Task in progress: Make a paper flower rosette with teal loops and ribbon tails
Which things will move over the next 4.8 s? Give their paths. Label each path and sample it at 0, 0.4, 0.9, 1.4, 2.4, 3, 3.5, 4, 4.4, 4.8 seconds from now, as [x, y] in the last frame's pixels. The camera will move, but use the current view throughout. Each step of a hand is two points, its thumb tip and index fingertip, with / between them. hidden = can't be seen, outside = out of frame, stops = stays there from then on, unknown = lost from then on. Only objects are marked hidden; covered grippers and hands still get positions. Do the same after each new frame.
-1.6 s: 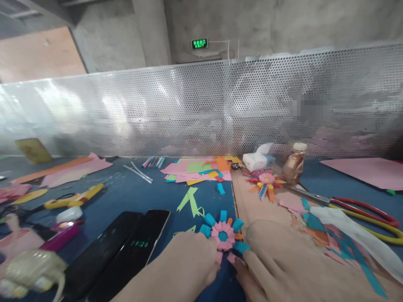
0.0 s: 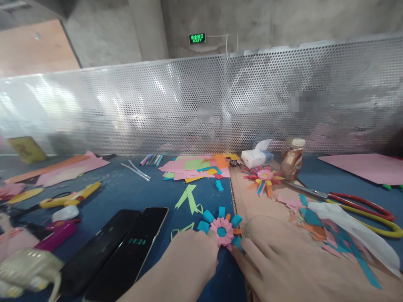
green paper ribbon tail: [191, 200] [191, 200] [191, 200] [191, 200] [194, 203] [231, 221] [258, 257] [232, 282] [229, 276] [226, 277]
green paper ribbon tail: [183, 198] [183, 198] [183, 198] [183, 198] [179, 200] [200, 221] [214, 251] [194, 212] [196, 213] [202, 217]
green paper ribbon tail: [183, 198] [183, 198] [183, 198] [183, 198] [179, 200] [197, 225] [211, 256] [192, 215] [194, 216] [199, 220]
left hand: [212, 253]/[210, 244] [204, 211]/[197, 217] [196, 197]/[188, 185] [196, 197]/[190, 191] [196, 197]/[191, 193] [225, 194]/[214, 188] [239, 227]/[232, 214] [219, 195]/[208, 187] [220, 198]/[211, 189] [224, 201]/[219, 190]
right hand: [241, 260]/[236, 250] [249, 263]/[229, 247] [264, 293]/[231, 270] [262, 292]/[231, 268] [262, 294]/[232, 274] [262, 235]/[247, 214] [299, 285]/[258, 260] [254, 289]/[238, 289] [244, 286]/[233, 287] [236, 286]/[228, 284]

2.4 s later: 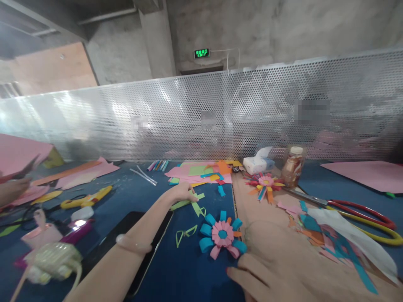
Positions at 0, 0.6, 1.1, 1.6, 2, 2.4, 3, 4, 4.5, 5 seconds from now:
green paper ribbon tail: [196, 206] [227, 218] [248, 247] [228, 271] [227, 271] [225, 274] stops
green paper ribbon tail: [183, 203] [200, 208] [211, 231] [197, 206] [199, 207] [204, 212] [214, 227] hidden hidden [236, 271]
green paper ribbon tail: [183, 203] [198, 211] [207, 234] [194, 208] [196, 209] [200, 214] [210, 230] [212, 210] [219, 226] [219, 226]
left hand: [198, 201]/[194, 197] [224, 197]/[214, 191] [236, 226]/[230, 216] [218, 198]/[209, 191] [219, 201]/[212, 193] [224, 204]/[219, 194] [237, 217]/[234, 206] [222, 216]/[216, 215] [230, 234]/[221, 232] [229, 235]/[221, 233]
right hand: [255, 285]/[230, 271] [256, 234]/[243, 215] [284, 273]/[251, 254] [247, 279]/[235, 282] [241, 283]/[232, 284] [235, 283]/[227, 282] [252, 275]/[234, 252] unknown

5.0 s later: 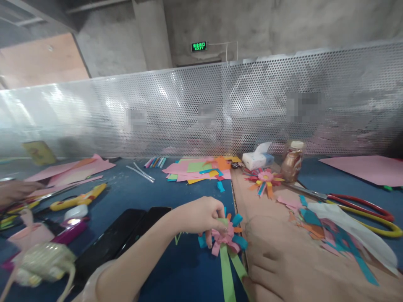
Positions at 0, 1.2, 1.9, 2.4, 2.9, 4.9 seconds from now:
green paper ribbon tail: [222, 223] hidden [240, 265] [225, 272] [212, 278] [209, 279]
left hand: [230, 231]/[222, 229] [229, 218]/[228, 230] [240, 218]/[230, 226] [219, 232]/[222, 228] stops
right hand: [257, 294]/[242, 274] [255, 282]/[251, 281] [257, 292]/[243, 291] unknown

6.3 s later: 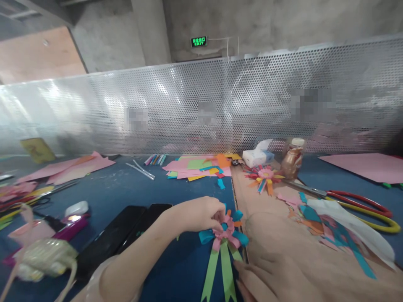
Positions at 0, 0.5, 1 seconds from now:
green paper ribbon tail: [237, 258] [237, 257] [241, 269]
left hand: [221, 227]/[222, 224] [223, 232]/[224, 225] [222, 227]/[231, 221]
right hand: [240, 272]/[245, 284] [242, 270]/[245, 277] [253, 257]/[249, 262]

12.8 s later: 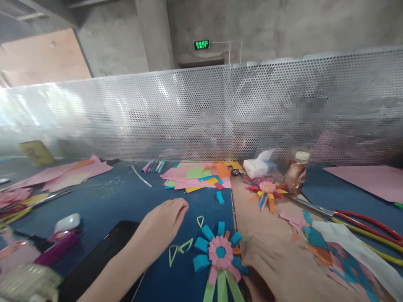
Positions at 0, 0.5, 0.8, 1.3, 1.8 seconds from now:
thin green paper loop: [186, 246] [186, 246] [186, 246] [196, 228] [211, 228]
left hand: [186, 209]/[188, 213] [190, 244]/[187, 240] [182, 250]/[181, 248] [194, 222]/[196, 225] [213, 219]/[212, 223]
right hand: [248, 272]/[241, 255] [215, 270]/[205, 260] [224, 265]/[209, 254] [239, 263]/[228, 251] [253, 269]/[244, 258]

